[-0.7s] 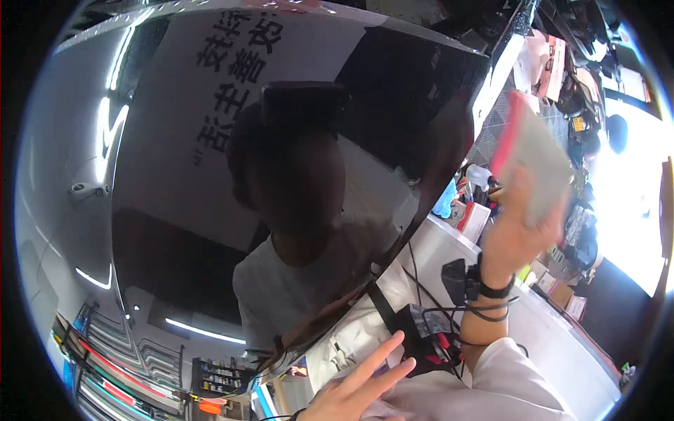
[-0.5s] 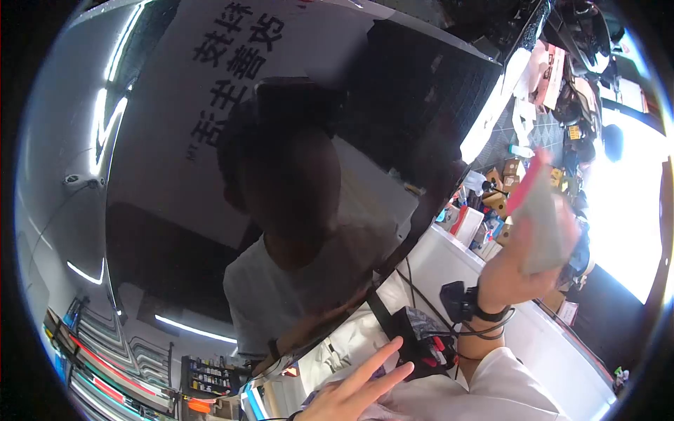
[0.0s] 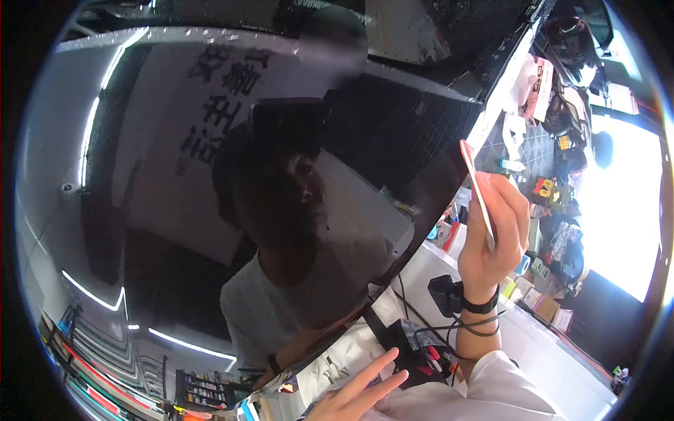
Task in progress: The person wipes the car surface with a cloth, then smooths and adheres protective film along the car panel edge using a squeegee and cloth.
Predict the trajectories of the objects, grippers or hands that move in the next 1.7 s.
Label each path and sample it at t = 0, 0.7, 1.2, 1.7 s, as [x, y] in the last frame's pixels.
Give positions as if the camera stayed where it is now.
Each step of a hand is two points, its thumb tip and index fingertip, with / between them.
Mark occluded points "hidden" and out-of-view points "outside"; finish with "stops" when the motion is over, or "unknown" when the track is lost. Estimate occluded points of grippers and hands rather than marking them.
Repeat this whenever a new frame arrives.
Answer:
pink-edged squeegee: [477, 193] [508, 146] [441, 169] hidden
left hand: outside/[405, 372] outside/[412, 397] outside outside
right hand: [476, 204]/[480, 178] [505, 176]/[515, 135] [479, 187]/[464, 154] unknown

